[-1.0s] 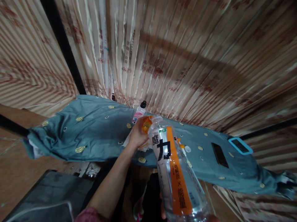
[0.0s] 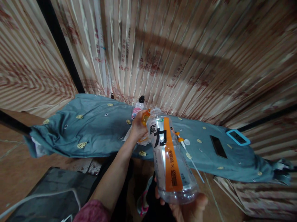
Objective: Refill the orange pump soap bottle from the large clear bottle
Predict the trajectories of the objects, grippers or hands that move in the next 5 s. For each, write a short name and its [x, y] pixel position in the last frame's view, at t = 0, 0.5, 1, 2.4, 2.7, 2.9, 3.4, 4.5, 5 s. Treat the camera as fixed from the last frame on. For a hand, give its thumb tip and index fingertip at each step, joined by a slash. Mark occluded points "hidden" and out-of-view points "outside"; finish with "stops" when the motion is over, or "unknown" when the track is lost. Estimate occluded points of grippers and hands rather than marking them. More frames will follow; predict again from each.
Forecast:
right hand: [206, 202]/[170, 181] [201, 198]/[168, 169] [202, 201]/[168, 167] [205, 195]/[175, 165] [207, 195]/[179, 162] [208, 196]/[176, 162] [214, 199]/[174, 162] [215, 197]/[175, 164] [211, 199]/[174, 167]

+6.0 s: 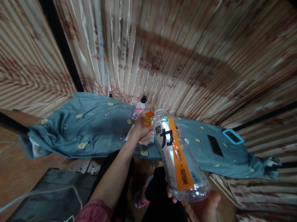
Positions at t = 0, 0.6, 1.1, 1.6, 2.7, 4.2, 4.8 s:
large clear bottle with orange label: [178, 157] [178, 158] [178, 158] [178, 157] [176, 157] [172, 156] [174, 160]
left hand: [155, 124]/[152, 113] [155, 125]/[151, 114] [150, 116]/[151, 114] [146, 114]/[152, 114] [147, 114]/[150, 113] [151, 116]/[151, 113] [151, 117]/[150, 113]
right hand: [220, 198]/[181, 173] [221, 199]/[178, 166] [219, 198]/[178, 168] [219, 195]/[179, 172] [216, 193]/[176, 165] [212, 197]/[174, 164] [217, 201]/[176, 168]

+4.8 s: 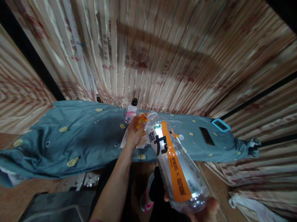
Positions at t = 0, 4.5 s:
right hand: [218, 201]/[176, 169] [219, 201]/[183, 166]

